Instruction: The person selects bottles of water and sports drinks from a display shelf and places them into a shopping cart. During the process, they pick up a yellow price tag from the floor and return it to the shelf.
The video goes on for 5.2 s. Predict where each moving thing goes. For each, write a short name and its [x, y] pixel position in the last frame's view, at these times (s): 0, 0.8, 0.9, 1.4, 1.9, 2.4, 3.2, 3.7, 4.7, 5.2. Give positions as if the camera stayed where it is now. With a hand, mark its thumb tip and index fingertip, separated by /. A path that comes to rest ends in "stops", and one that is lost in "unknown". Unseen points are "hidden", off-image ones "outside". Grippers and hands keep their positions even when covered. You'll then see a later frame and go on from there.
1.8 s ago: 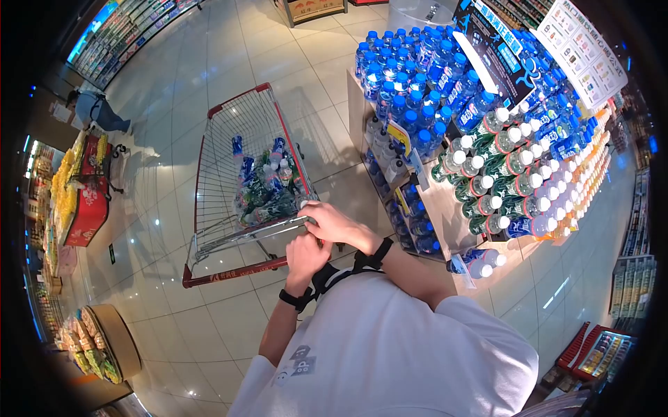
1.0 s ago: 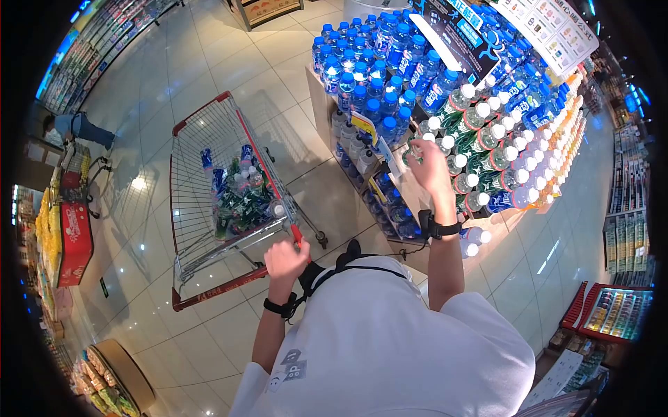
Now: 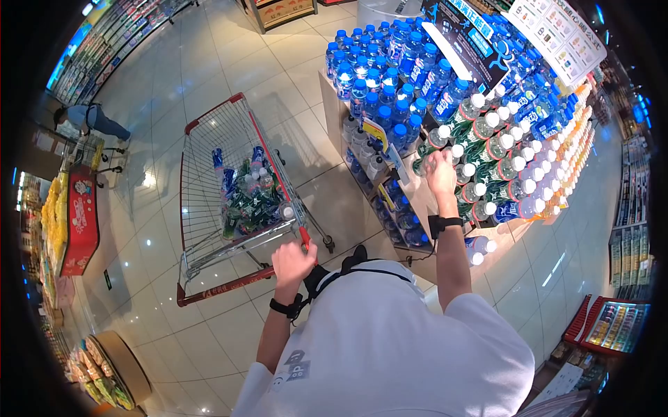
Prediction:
metal shopping cart with red trim: [234, 197] [232, 199] [232, 199] [230, 201] [226, 200] [224, 199] [222, 199] [221, 199] [222, 193] [217, 179]
green-label water bottle with white cap: [424, 165] [423, 209] [418, 209] [332, 203] [276, 214] [281, 216] [276, 208] [275, 207] hidden hidden
right hand: [430, 169]/[432, 160] [430, 197]/[433, 189] [425, 203]/[428, 195] [343, 211]/[343, 194] [287, 237]/[286, 224] [285, 227]/[283, 214] [282, 223]/[283, 209] [282, 223]/[281, 211] [292, 224]/[290, 218] [286, 211]/[283, 211]

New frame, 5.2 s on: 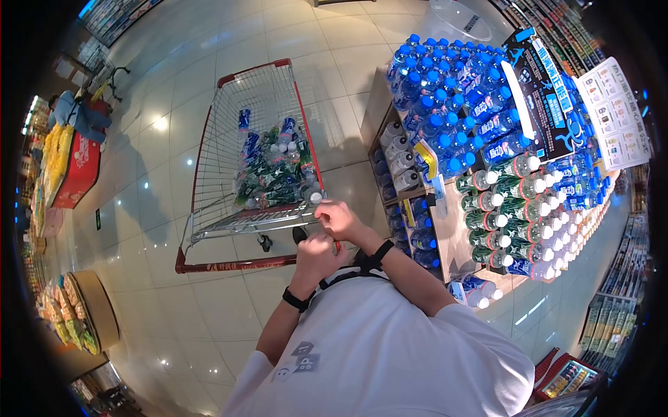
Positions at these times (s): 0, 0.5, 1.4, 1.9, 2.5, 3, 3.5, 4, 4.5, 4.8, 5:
metal shopping cart with red trim: [255, 165] [248, 119] [252, 51] [282, 34] [292, 31] [277, 28] [263, 30] [251, 37] [246, 38] stops
blue sports drink bottle: hidden hidden [446, 186] [446, 186] [439, 194] [455, 203] [442, 165] [330, 74] [305, 79] stops
left hand: [341, 246]/[332, 248] [318, 200]/[307, 200] [287, 96]/[276, 101] [295, 81]/[290, 83] [302, 73]/[295, 76] [304, 74]/[294, 77] [303, 75]/[294, 78] [248, 79]/[238, 90] stops
right hand: [323, 216]/[320, 215] [310, 174]/[307, 168] [442, 199]/[447, 196] [455, 169]/[463, 172] [447, 164]/[461, 166] [464, 174]/[472, 186] [457, 135]/[461, 145] [303, 31]/[316, 26] [284, 59]/[294, 52] [280, 56]/[289, 46] [285, 60]/[292, 47]

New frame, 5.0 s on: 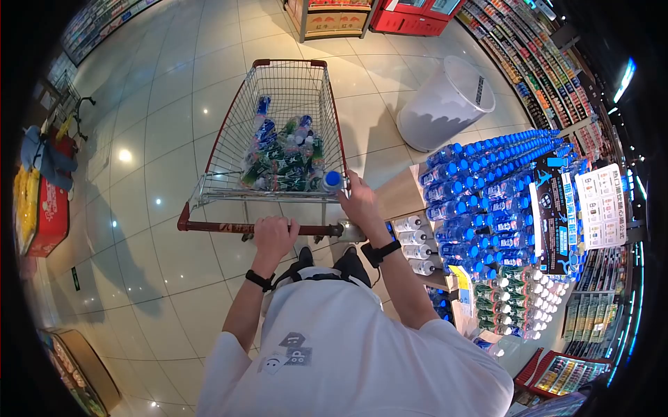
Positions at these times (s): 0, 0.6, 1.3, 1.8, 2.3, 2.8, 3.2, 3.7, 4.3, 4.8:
metal shopping cart with red trim: [277, 143] [284, 144] [301, 144] [297, 143] [294, 143] [293, 144] [296, 146] [298, 150] [296, 150] [289, 147]
blue sports drink bottle: [331, 181] [294, 164] stops
blue sports drink bottle: hidden hidden [477, 262] [477, 262] [470, 258] [472, 265] [480, 279] [453, 261] [430, 214] [349, 168]
left hand: [292, 221]/[285, 230] [294, 221]/[286, 227] [324, 220]/[327, 220] stops
right hand: [340, 192]/[347, 174] [366, 200]/[368, 195] [473, 299]/[479, 297] [468, 265]/[477, 260] [471, 264]/[480, 262] [481, 272]/[489, 271] [494, 280]/[495, 288] [474, 261]/[476, 269] [449, 212]/[459, 212] [361, 166]/[373, 158]

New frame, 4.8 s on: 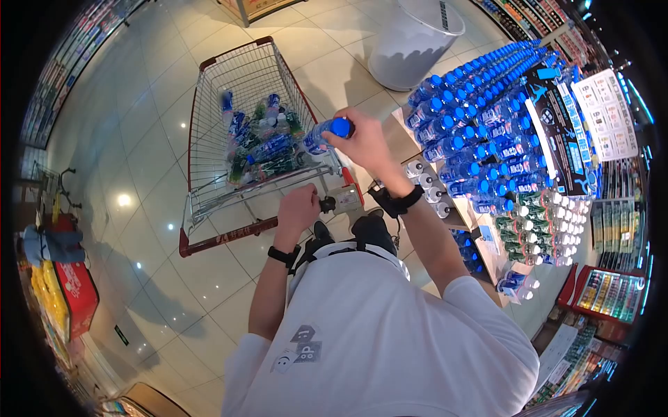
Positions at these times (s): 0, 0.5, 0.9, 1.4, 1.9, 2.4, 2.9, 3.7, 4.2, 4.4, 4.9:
metal shopping cart with red trim: [253, 139] [260, 142] [274, 142] [298, 137] [302, 144] [289, 152] [290, 153] [294, 143] [279, 150] [285, 151] [296, 144]
blue sports drink bottle: [325, 136] [291, 152] [274, 159] stops
yellow price tag with black clip: [477, 212] [477, 212] [477, 212] [477, 212] [477, 212] [374, 190] [374, 195] [436, 258] [505, 240] [519, 230] [492, 209]
left hand: [314, 197]/[313, 195] [315, 196]/[314, 195] [311, 196]/[313, 195] [297, 201]/[301, 198] [272, 223]/[247, 215] [283, 232]/[264, 231] [283, 233]/[262, 232] [300, 216]/[300, 215] [303, 209]/[302, 206] [303, 209]/[303, 205] [298, 209]/[298, 204]
right hand: [327, 135]/[339, 121] [319, 154]/[315, 132] [405, 221]/[409, 213] [415, 264]/[414, 263] [389, 210]/[388, 203] [379, 193]/[375, 190] [379, 194]/[379, 192] [442, 263]/[444, 260] [504, 246]/[507, 246] [520, 238]/[525, 232] [496, 217]/[496, 210]

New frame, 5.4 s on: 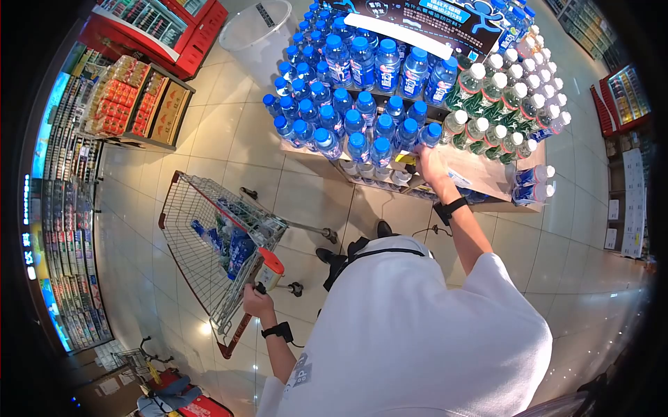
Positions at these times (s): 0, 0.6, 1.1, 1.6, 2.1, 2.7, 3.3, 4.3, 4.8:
metal shopping cart with red trim: [219, 250] [222, 249] [223, 249] [225, 251] [225, 250] [225, 251] [224, 249] [212, 256] [197, 274]
blue sports drink bottle: [428, 137] [428, 137] [428, 137] [428, 137] [428, 137] [428, 137] [428, 136] [359, 206] [233, 242]
right hand: [420, 158]/[414, 153] [426, 156]/[428, 155] [431, 157]/[428, 153] [433, 160]/[430, 154] [427, 162]/[422, 158] [437, 152]/[438, 140] [424, 134]/[437, 123] [347, 217]/[350, 200] [226, 261]/[222, 247]

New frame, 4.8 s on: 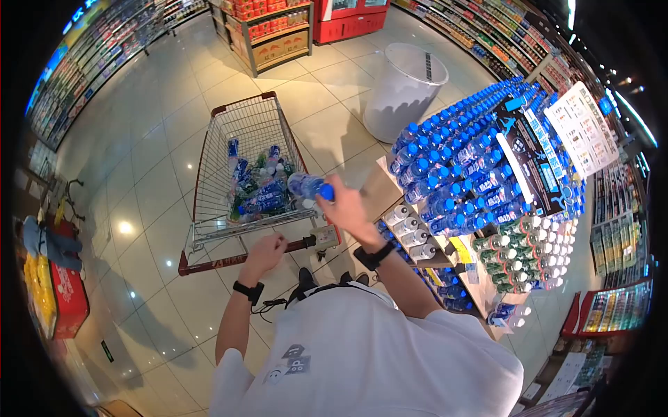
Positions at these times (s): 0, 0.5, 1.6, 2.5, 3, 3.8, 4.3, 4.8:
blue sports drink bottle: [310, 188] [304, 204] [271, 210] stops
blue sports drink bottle: hidden [448, 222] [448, 222] [451, 220] [415, 253] [399, 241] [322, 194] [311, 203]
left hand: [286, 242]/[284, 243] [269, 242]/[268, 248] [271, 243]/[268, 250] [273, 242]/[271, 252] [271, 242]/[269, 247] stops
right hand: [319, 196]/[328, 182] [309, 216]/[318, 202] [354, 224]/[355, 220] [448, 220]/[460, 213] [409, 253]/[421, 251] [396, 247]/[411, 242] [325, 208]/[334, 197] [311, 222]/[312, 209]

